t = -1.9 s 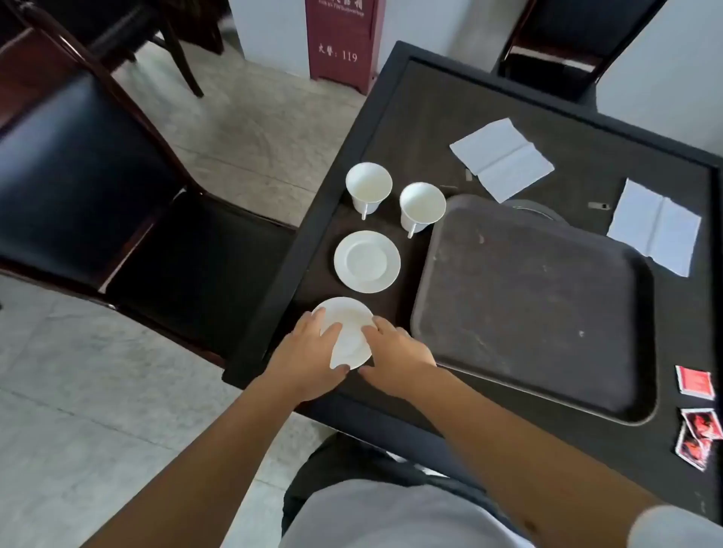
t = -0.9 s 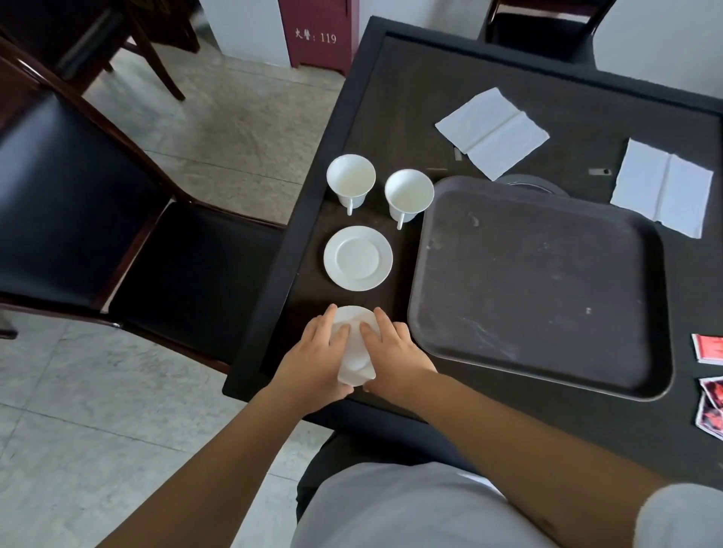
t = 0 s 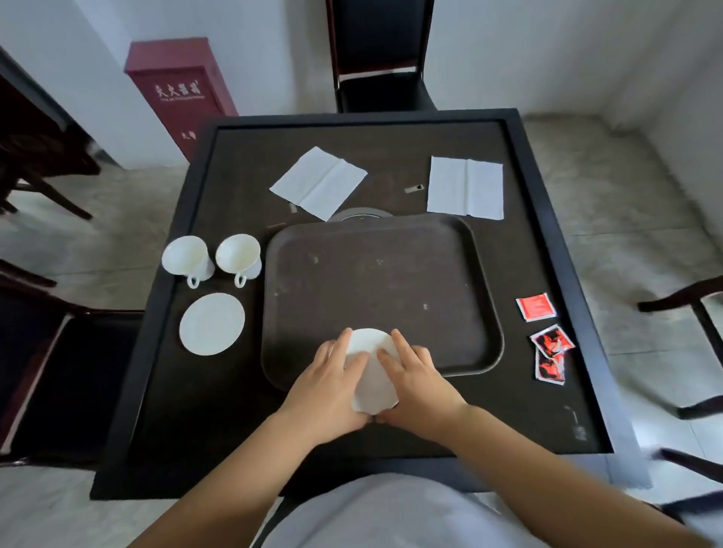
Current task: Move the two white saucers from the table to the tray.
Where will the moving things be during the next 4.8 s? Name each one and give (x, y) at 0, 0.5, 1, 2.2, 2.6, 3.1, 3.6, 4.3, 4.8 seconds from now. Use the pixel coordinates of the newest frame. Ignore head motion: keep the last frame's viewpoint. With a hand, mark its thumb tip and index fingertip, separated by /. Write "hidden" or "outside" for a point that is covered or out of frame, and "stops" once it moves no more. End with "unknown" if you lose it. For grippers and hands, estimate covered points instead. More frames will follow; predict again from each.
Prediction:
white saucer: (372, 371) (424, 309) (426, 261) stops
left hand: (374, 413)/(366, 356) (425, 341)/(421, 293) (432, 287)/(421, 249) (413, 316)/(400, 268) (391, 367)/(377, 316) (342, 400)/(325, 354) (257, 418)/(242, 376) (194, 362)/(194, 330) (210, 355)/(213, 305)
right hand: (372, 414)/(377, 343) (422, 340)/(430, 291) (432, 288)/(432, 255) (424, 327)/(426, 285) (421, 368)/(422, 321) (391, 385)/(388, 344) (290, 410)/(292, 371) (205, 361)/(219, 327) (209, 357)/(223, 300)

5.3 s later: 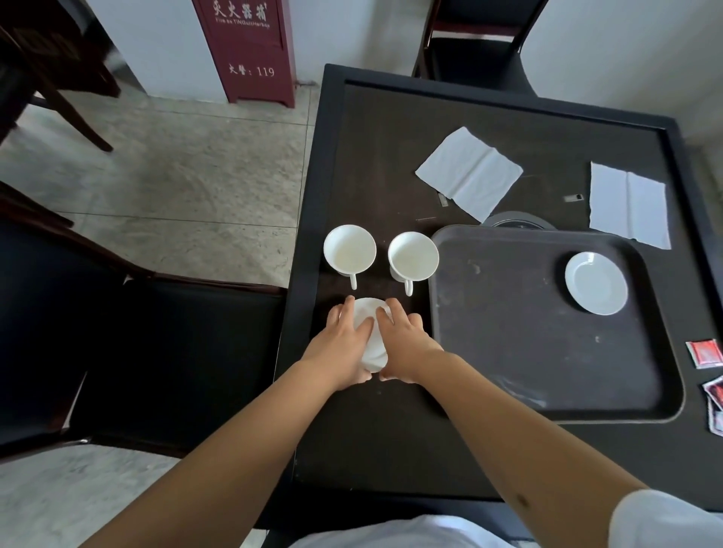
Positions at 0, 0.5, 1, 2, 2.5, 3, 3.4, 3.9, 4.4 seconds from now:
white saucer: (371, 333) (364, 380) (402, 428) (584, 363) (522, 293) (496, 279) stops
left hand: (372, 370)/(369, 317) (364, 424)/(356, 358) (412, 488)/(394, 404) (596, 416)/(569, 340) (542, 330)/(502, 278) (502, 311)/(482, 264) (493, 314)/(478, 265) (496, 320)/(488, 263) (578, 388)/(552, 337)
right hand: (378, 375)/(379, 309) (372, 421)/(365, 355) (413, 484)/(403, 387) (592, 412)/(580, 333) (530, 331)/(518, 284) (504, 309)/(499, 272) (499, 311)/(499, 268) (507, 319)/(507, 265) (596, 386)/(594, 340)

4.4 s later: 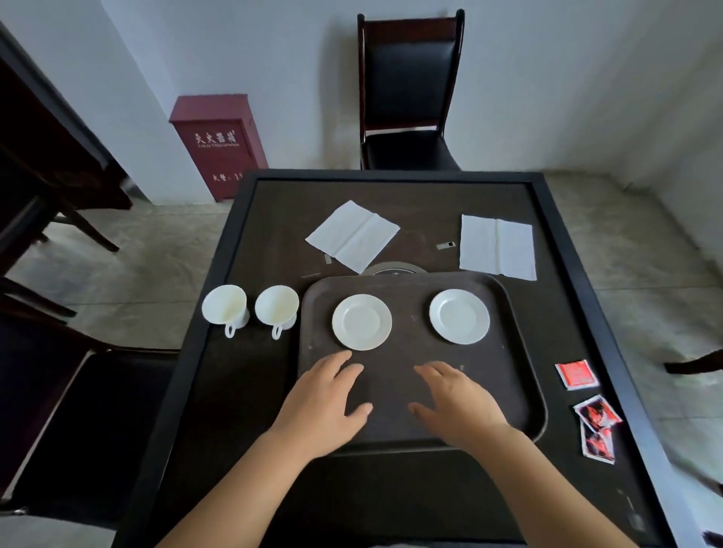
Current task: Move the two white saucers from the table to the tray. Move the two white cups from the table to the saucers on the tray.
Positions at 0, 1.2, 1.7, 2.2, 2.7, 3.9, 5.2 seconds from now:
white cup with handle: (226, 307) (226, 307) (226, 307) (224, 304) (224, 306) (213, 455) (430, 465)
left hand: (370, 400)/(361, 358) (293, 438)/(265, 372) (210, 360)/(193, 306) (222, 329)/(224, 283) (224, 331)/(225, 285) (227, 504)/(221, 399) (425, 490)/(419, 407)
right hand: (406, 401)/(414, 361) (299, 439)/(294, 358) (230, 372)/(232, 305) (230, 324)/(230, 286) (227, 327)/(230, 288) (218, 491)/(250, 401) (419, 488)/(456, 420)

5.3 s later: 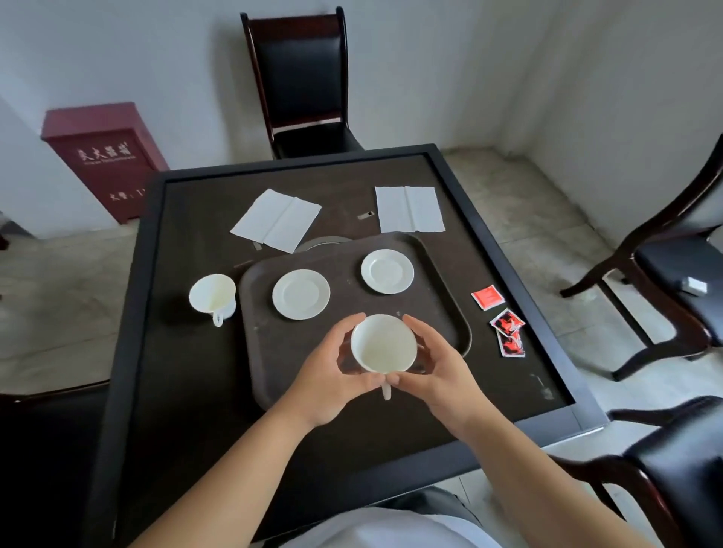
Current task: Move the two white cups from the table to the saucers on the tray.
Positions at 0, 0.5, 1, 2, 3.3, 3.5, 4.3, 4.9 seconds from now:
white cup with handle: (383, 346) (409, 271) (396, 252) (392, 258) stops
left hand: (384, 376)/(368, 317) (415, 295)/(392, 256) (399, 276)/(386, 240) (392, 277)/(371, 248) (372, 364)/(349, 336) (360, 364)/(335, 333) (192, 323)/(177, 296) (212, 305)/(202, 280)
right hand: (381, 377)/(399, 320) (410, 296)/(415, 254) (399, 273)/(400, 236) (397, 275)/(399, 246) (397, 367)/(391, 330) (375, 367)/(367, 334) (219, 328)/(226, 307) (211, 311)/(228, 278)

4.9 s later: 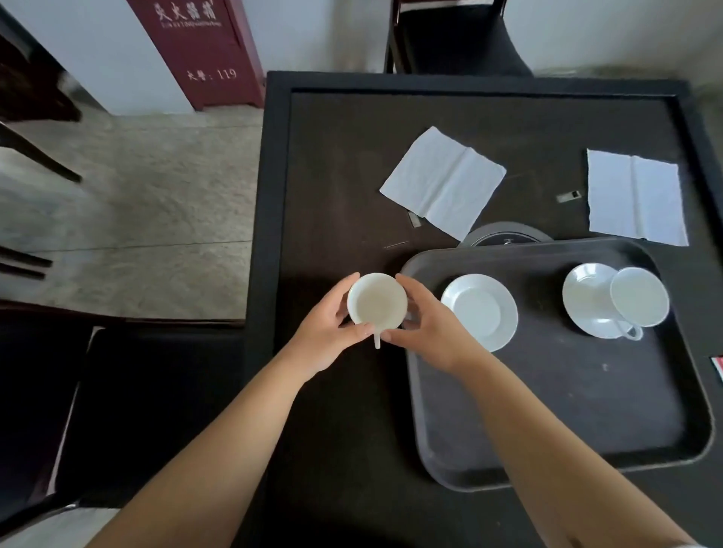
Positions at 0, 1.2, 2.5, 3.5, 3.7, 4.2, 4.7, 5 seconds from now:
white cup with handle: (377, 303) (403, 344) (548, 337) (487, 303) stops
left hand: (378, 327)/(357, 275) (411, 391)/(385, 315) (574, 370)/(538, 315) (503, 329)/(476, 286) (504, 328)/(476, 286) (493, 326)/(447, 275) (558, 406)/(526, 320) (614, 466)/(550, 361)
right hand: (379, 337)/(393, 280) (408, 389)/(427, 316) (579, 383)/(575, 315) (503, 331)/(515, 278) (501, 333)/(514, 280) (513, 342)/(523, 274) (565, 408)/(610, 305) (622, 465)/(673, 342)

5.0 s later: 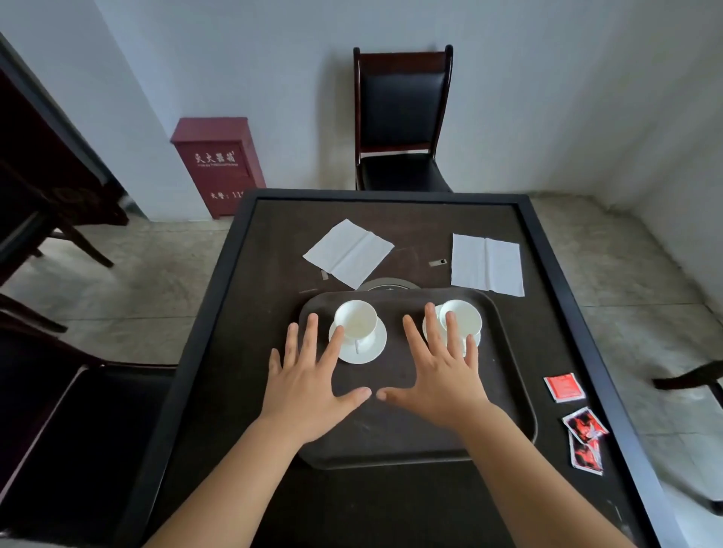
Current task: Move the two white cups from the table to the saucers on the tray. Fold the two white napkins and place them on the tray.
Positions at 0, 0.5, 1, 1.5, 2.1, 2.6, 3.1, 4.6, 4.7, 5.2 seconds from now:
white paper napkin: (348, 253) (348, 253) (348, 253) (348, 253) (343, 252) (348, 252) (351, 255) (355, 262) stops
left hand: (368, 386)/(338, 323) (386, 391)/(351, 326) (362, 322)/(332, 280) (345, 265)/(327, 248) (340, 272)/(331, 248) (336, 269)/(329, 248) (331, 271)/(333, 253) (336, 261)/(328, 246) (336, 264)/(332, 258) (335, 266)/(331, 245)
right hand: (376, 388)/(408, 312) (386, 395)/(411, 317) (368, 326)/(380, 269) (351, 269)/(357, 238) (355, 261)/(354, 241) (362, 246)/(370, 235) (373, 237)/(381, 241) (383, 278)/(379, 264) (379, 267)/(377, 255) (377, 261)/(379, 257)

